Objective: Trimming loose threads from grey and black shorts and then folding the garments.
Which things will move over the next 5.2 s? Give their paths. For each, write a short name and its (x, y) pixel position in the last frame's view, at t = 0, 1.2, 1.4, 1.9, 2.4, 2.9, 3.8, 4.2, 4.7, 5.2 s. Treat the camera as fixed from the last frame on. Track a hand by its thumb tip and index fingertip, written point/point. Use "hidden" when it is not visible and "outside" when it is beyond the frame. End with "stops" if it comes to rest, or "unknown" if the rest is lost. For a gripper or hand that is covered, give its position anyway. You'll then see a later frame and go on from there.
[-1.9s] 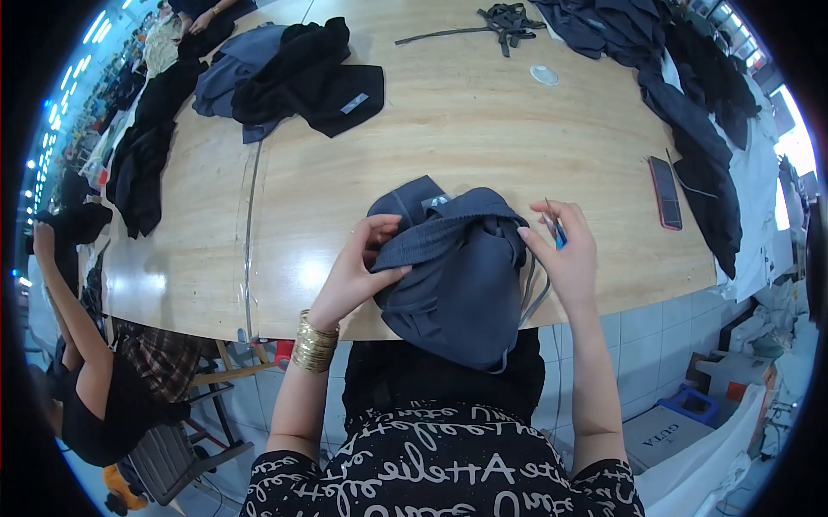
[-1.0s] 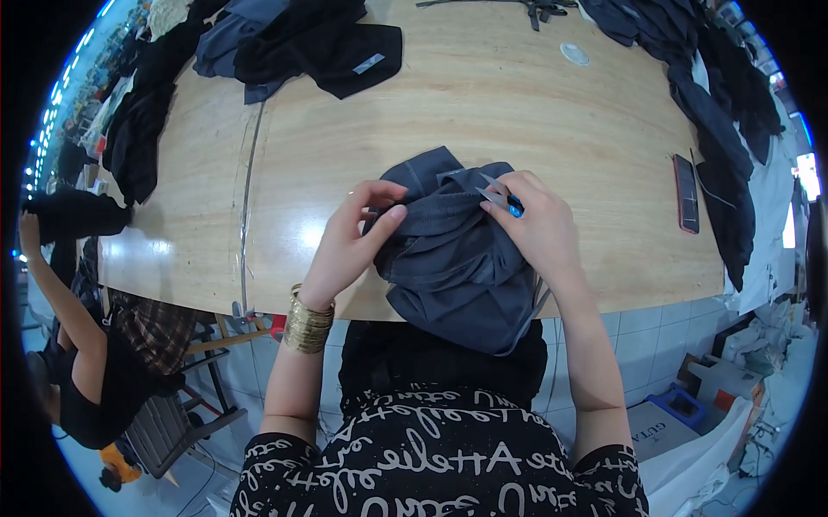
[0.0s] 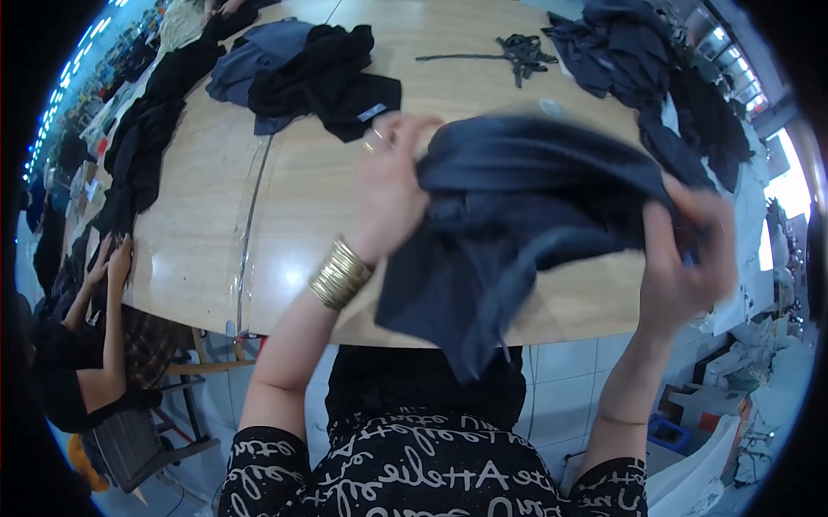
grey drawstring shorts: (498, 213) (525, 158) (551, 173) (504, 166) outside (426, 213) (425, 214) (424, 215) (426, 222) (426, 222)
blue thread snips: (688, 252) (675, 53) (637, 24) (581, 170) (529, 261) (497, 308) (542, 275) (524, 284) (538, 312) (567, 239)
left hand: (430, 165)/(432, 124) (531, 138)/(511, 82) (531, 115)/(525, 64) (375, 72)/(371, 88) outside (341, 300)/(337, 246) (322, 277)/(339, 244) (323, 288)/(340, 240) (339, 325)/(340, 276) (333, 306)/(358, 287)
right hand: (652, 198)/(669, 189) (643, 39)/(650, 30) (634, 43)/(628, 19) (663, 124)/(647, 104) (676, 6)/outside (485, 315)/(493, 277) (550, 269)/(537, 240) (527, 284)/(522, 246) (515, 317)/(524, 277) (562, 247)/(570, 227)

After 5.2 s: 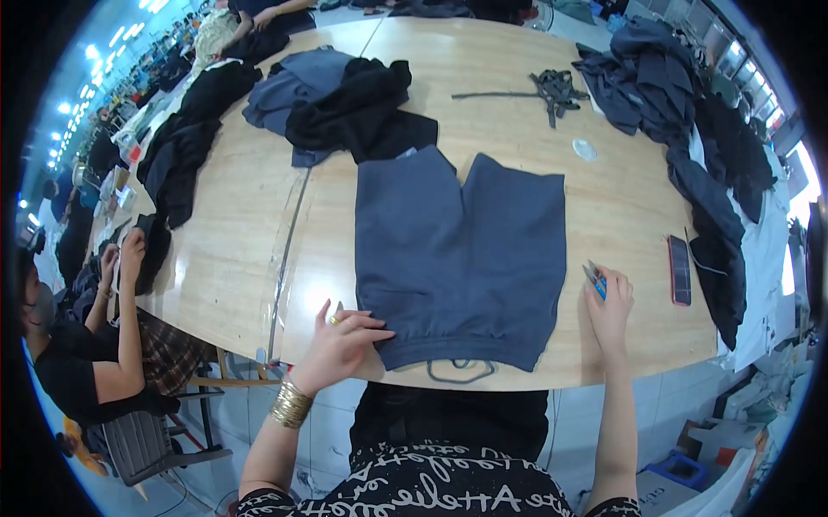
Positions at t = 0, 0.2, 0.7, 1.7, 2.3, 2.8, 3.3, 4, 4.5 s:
grey drawstring shorts: (461, 265) (461, 265) (402, 230) (302, 271) (302, 271) (302, 271) (302, 271) (302, 271) (321, 248)
black shorts: (360, 114) (360, 114) (361, 113) (260, 151) (290, 165) (285, 160) (338, 248) (310, 209) (310, 209)
left hand: (365, 342)/(391, 326) (358, 199)/(370, 188) (370, 91)/(364, 87) (151, 183)/(159, 172) (182, 181)/(192, 177) (226, 205)/(226, 187) (290, 341)/(296, 328) (297, 367)/(306, 335) (314, 261)/(316, 267)
right hand: (593, 289)/(601, 270) (586, 290)/(599, 267) (386, 313)/(377, 281) (359, 70)/(379, 67) (418, 85)/(432, 85) (419, 141)/(383, 125) (461, 312)/(425, 288) (465, 346)/(434, 326) (433, 154)/(441, 162)

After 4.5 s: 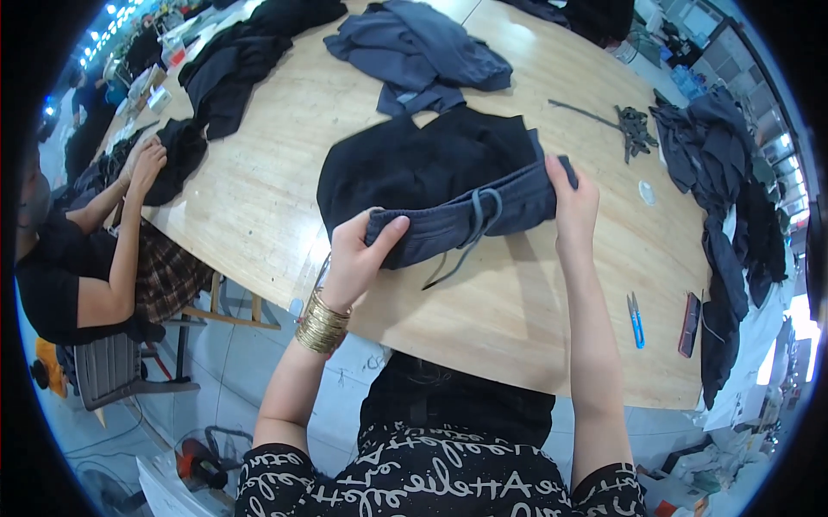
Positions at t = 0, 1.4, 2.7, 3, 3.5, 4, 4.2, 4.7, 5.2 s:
grey drawstring shorts: (468, 217) (507, 253) (488, 253) (488, 253) (488, 253) (501, 261) (485, 249) (442, 248) (445, 259)
black shorts: (420, 162) (420, 162) (439, 146) (433, 157) (444, 174) (410, 191) stops
left hand: (404, 222)/(398, 228) (441, 280)/(433, 269) (318, 136)/(309, 152) (310, 147)/(299, 162) (355, 193)/(329, 173) (478, 264)/(460, 259) (436, 245)/(434, 250) (361, 243)/(370, 247) (378, 247)/(389, 247)
right hand: (547, 159)/(546, 166) (517, 172)/(530, 179) (545, 70)/(534, 71) (560, 86)/(550, 91) (533, 191)/(543, 186) (542, 191)/(551, 201) (583, 145)/(583, 163) (548, 131)/(550, 160) (525, 165)/(531, 189)

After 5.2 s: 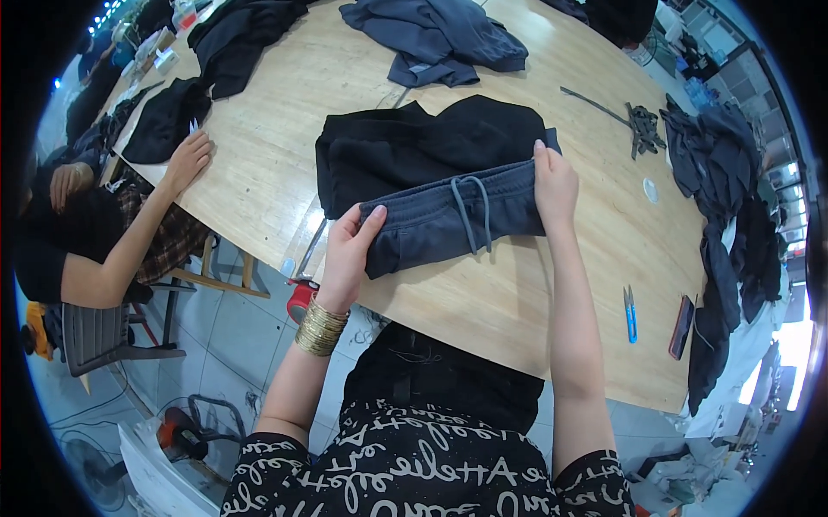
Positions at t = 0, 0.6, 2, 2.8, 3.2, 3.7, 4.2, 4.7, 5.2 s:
grey drawstring shorts: (455, 217) (452, 219) (467, 137) (516, 17) (478, 174) (494, 176) (551, 197) (565, 224) (559, 222)
blue thread snips: (630, 314) (630, 314) (630, 314) (630, 314) (630, 314) (623, 298) (574, 293) (542, 293) (553, 312)
left hand: (381, 207)/(392, 209) (349, 219)/(362, 222) (324, 132)/(330, 131) outside/(359, 3) (396, 165)/(387, 157) (437, 196)/(425, 183) (489, 240)/(469, 238) (497, 254)/(482, 252) (490, 246)/(475, 248)
right hand: (539, 141)/(542, 168) (568, 193)/(560, 197) (583, 162)/(581, 169) (600, 16)/(593, 17) (574, 203)/(585, 185) (618, 305)/(625, 292) (550, 292)/(553, 283) (515, 297)/(529, 290) (530, 287)/(530, 286)

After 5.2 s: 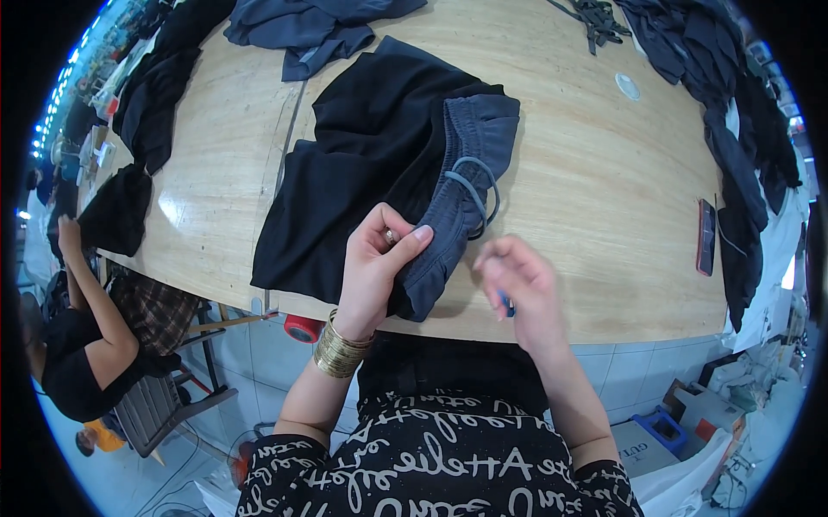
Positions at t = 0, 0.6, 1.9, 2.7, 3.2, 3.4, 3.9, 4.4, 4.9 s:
blue thread snips: (503, 300) (469, 259) (481, 251) (457, 256) (458, 249) (457, 250) (458, 254) (453, 252) (475, 245)
right hand: (483, 264)/(487, 258) (451, 258)/(460, 249) (459, 262)/(475, 242) (458, 274)/(474, 252) (462, 267)/(479, 244) (460, 269)/(477, 246) (463, 272)/(479, 250) (462, 269)/(476, 248) (458, 248)/(463, 233)

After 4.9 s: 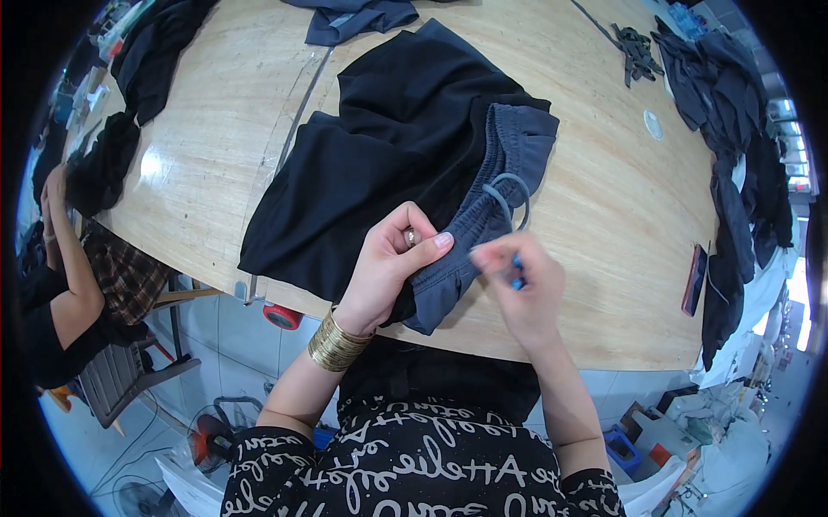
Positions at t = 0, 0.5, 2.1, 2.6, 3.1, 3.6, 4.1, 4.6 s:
grey drawstring shorts: (489, 204) (490, 204) (484, 209) (486, 205) (485, 204) (467, 197) hidden (694, 80)
blue thread snips: (516, 271) (511, 287) (486, 276) (578, 256) (607, 223) (508, 107) hidden hidden
left hand: (446, 235)/(430, 240) (443, 234)/(430, 239) (433, 224)/(424, 233) (432, 226)/(422, 234) (442, 242)/(431, 239) (393, 254)/(392, 218) unknown
right hand: (477, 261)/(486, 247) (475, 276)/(480, 269) (466, 280)/(487, 270) (550, 243)/(563, 236) (590, 208)/(587, 203) (505, 119)/(506, 97) unknown

